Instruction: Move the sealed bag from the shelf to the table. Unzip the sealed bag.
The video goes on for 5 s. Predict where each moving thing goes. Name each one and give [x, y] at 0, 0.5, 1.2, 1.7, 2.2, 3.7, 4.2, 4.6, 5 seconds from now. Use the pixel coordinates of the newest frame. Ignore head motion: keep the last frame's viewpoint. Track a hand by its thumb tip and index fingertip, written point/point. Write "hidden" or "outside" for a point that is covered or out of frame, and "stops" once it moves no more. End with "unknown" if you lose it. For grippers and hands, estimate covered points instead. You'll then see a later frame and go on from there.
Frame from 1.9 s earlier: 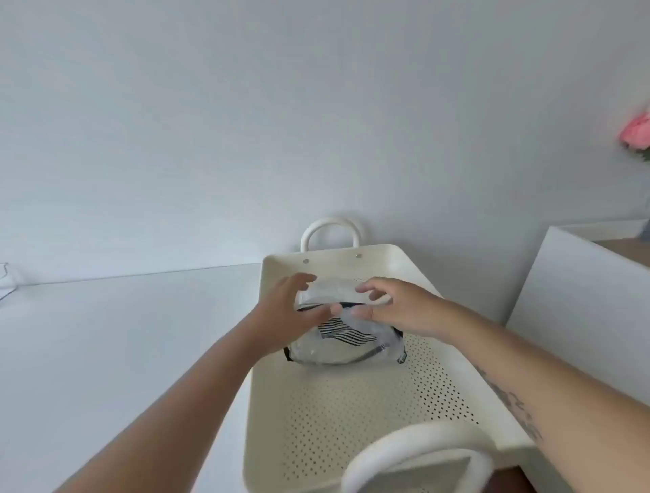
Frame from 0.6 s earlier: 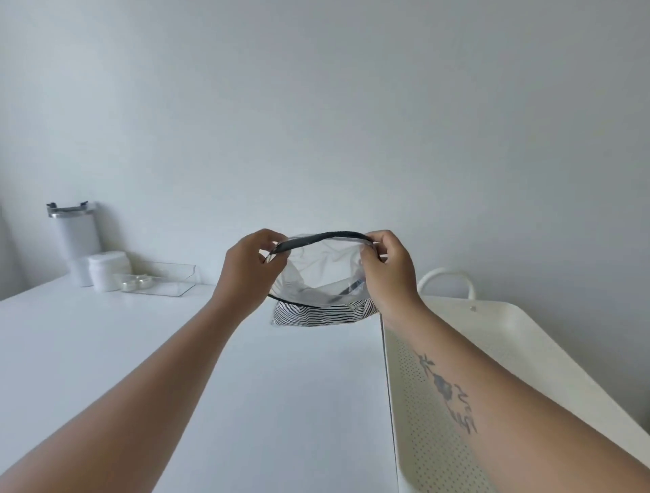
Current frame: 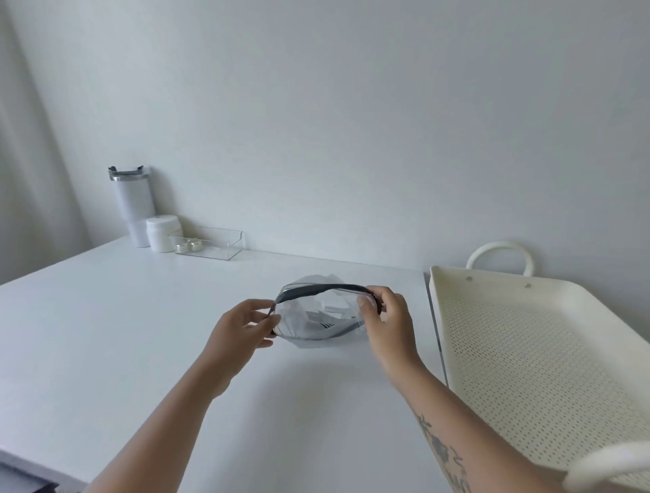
clear zip bag with black stripes: [323, 311] [321, 332] [314, 340] [320, 341] [312, 341] [319, 330] [315, 326] [310, 326] [309, 326]
left hand: [276, 315]/[277, 307] [266, 339]/[267, 339] [261, 346]/[258, 334] [265, 357]/[265, 349] [264, 349]/[254, 341] [325, 360]/[327, 341] [309, 322]/[313, 328] [310, 317]/[307, 323] [337, 311]/[335, 319]
right hand: [362, 297]/[361, 291] [368, 352]/[370, 334] [363, 366]/[360, 346] [378, 353]/[381, 351] [361, 358]/[369, 346] [357, 349]/[355, 346] [342, 342]/[341, 336] [341, 339]/[339, 341] [341, 349]/[344, 347]

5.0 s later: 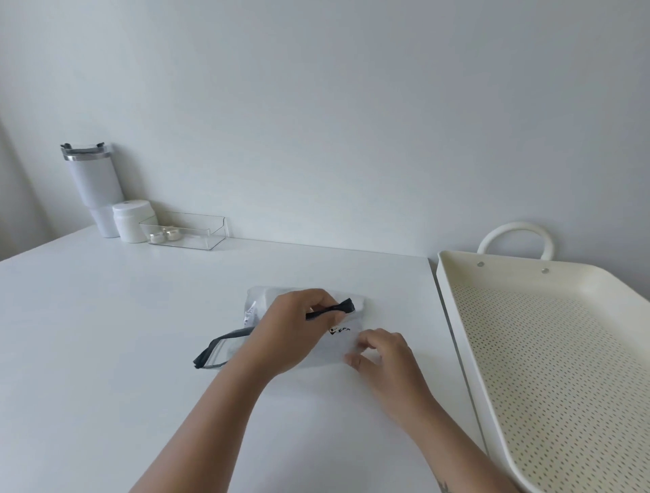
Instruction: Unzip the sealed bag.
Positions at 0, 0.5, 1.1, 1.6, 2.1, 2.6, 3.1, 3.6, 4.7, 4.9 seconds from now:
clear zip bag with black stripes: [305, 330] [312, 330] [314, 334] [314, 338] [314, 337] [319, 333] [328, 330] [327, 331] [324, 326] [325, 326]
left hand: [339, 312]/[337, 322] [343, 315]/[344, 318] [350, 326]/[352, 325] [353, 328]/[354, 333] [346, 322]/[345, 330] [343, 325]/[343, 333] [338, 325]/[335, 334] [334, 323]/[333, 334] [316, 314]/[318, 323] [314, 317]/[314, 325]
right hand: [344, 356]/[347, 353] [357, 324]/[354, 315] [357, 326]/[354, 324] [359, 326]/[358, 325] [362, 325]/[360, 323] [361, 325]/[361, 328] [354, 331]/[351, 318] [352, 330]/[346, 322] [358, 313]/[363, 289] [376, 305]/[378, 299]

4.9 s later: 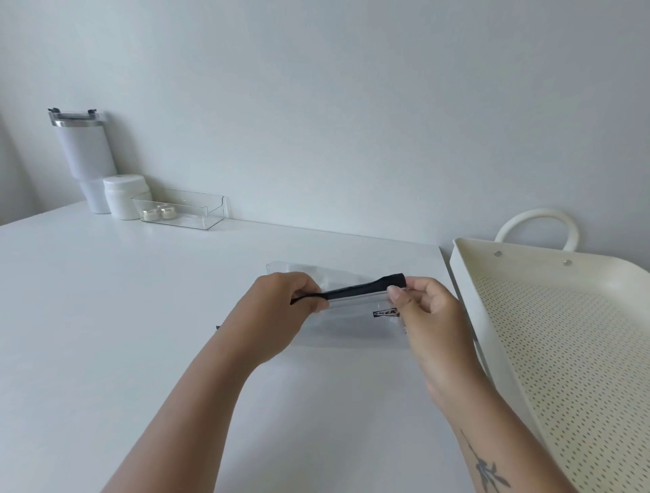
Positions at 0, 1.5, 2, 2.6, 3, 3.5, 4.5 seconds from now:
clear zip bag with black stripes: [333, 308] [333, 308] [332, 308] [335, 309] [339, 310] [344, 293] [348, 310]
left hand: [321, 297]/[320, 306] [327, 300]/[323, 309] [317, 300]/[318, 310] [311, 304]/[317, 309] [307, 303]/[311, 313] [315, 299]/[321, 279] [314, 272]/[313, 273]
right hand: [391, 286]/[394, 279] [348, 292]/[341, 292] [341, 292]/[339, 293] [347, 293]/[338, 303] [347, 296]/[342, 297] [349, 277]/[351, 257] [348, 283]/[349, 292]

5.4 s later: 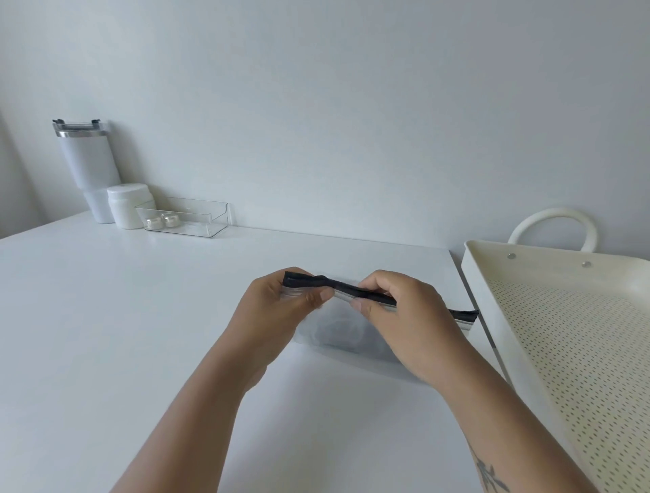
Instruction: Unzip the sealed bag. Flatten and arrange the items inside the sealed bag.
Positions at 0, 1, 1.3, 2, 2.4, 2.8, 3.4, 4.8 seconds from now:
clear zip bag with black stripes: [364, 327] [355, 325] [354, 329] [370, 330] [373, 331] [370, 322] [345, 347] [352, 357]
left hand: [331, 285]/[328, 288] [320, 280]/[321, 288] [323, 283]/[327, 290] [311, 269]/[340, 283] [321, 311]/[320, 303] [338, 308]/[335, 289] [310, 297]/[311, 279] [313, 316]/[311, 293]
right hand: [356, 296]/[355, 300] [357, 296]/[359, 308] [347, 300]/[350, 308] [375, 333]/[349, 332] [435, 369]/[388, 353] [411, 326]/[384, 286] [363, 313]/[359, 297] [333, 311]/[338, 286]

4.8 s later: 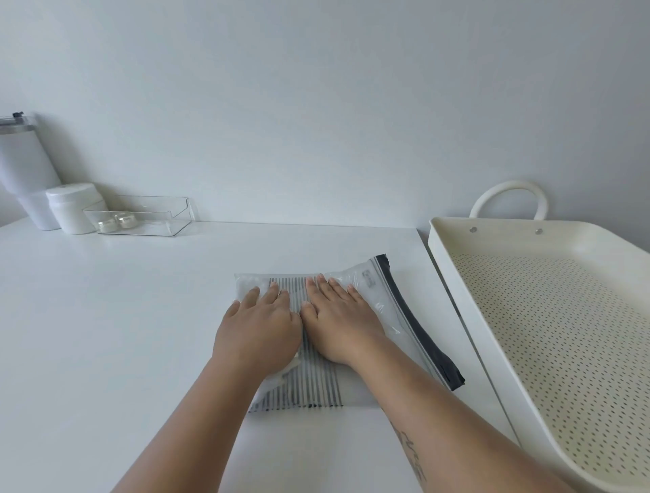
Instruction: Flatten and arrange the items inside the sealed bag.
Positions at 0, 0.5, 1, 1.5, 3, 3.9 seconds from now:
left hand: [287, 309]/[284, 286] [301, 298]/[295, 270] [305, 302]/[300, 278] [307, 306]/[303, 282] [303, 330]/[297, 345] [311, 309]/[307, 295]
right hand: [307, 302]/[310, 275] [332, 292]/[338, 267] [334, 294]/[339, 269] [334, 297]/[337, 272] [324, 332]/[324, 315] [337, 308]/[340, 283]

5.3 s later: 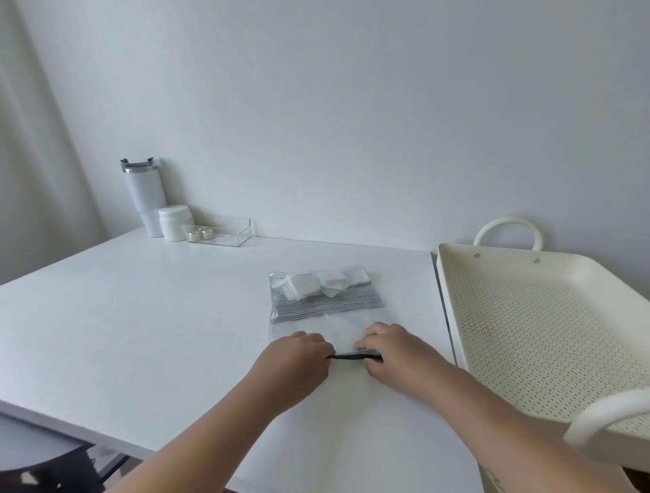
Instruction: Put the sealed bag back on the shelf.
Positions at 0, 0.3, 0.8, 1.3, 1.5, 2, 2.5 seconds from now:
clear zip bag with black stripes: [327, 317] [330, 294] [332, 227] [488, 189] [529, 199] [564, 279] [552, 324]
left hand: [327, 352]/[328, 355] [307, 302]/[306, 309] [312, 156]/[313, 162] [470, 113]/[476, 120] [512, 140]/[517, 146] [537, 251]/[542, 259] [558, 367]/[537, 355]
right hand: [366, 358]/[351, 347] [367, 300]/[365, 309] [372, 163]/[371, 167] [545, 121]/[542, 125] [587, 147]/[585, 154] [611, 265]/[620, 271] [604, 385]/[598, 379]

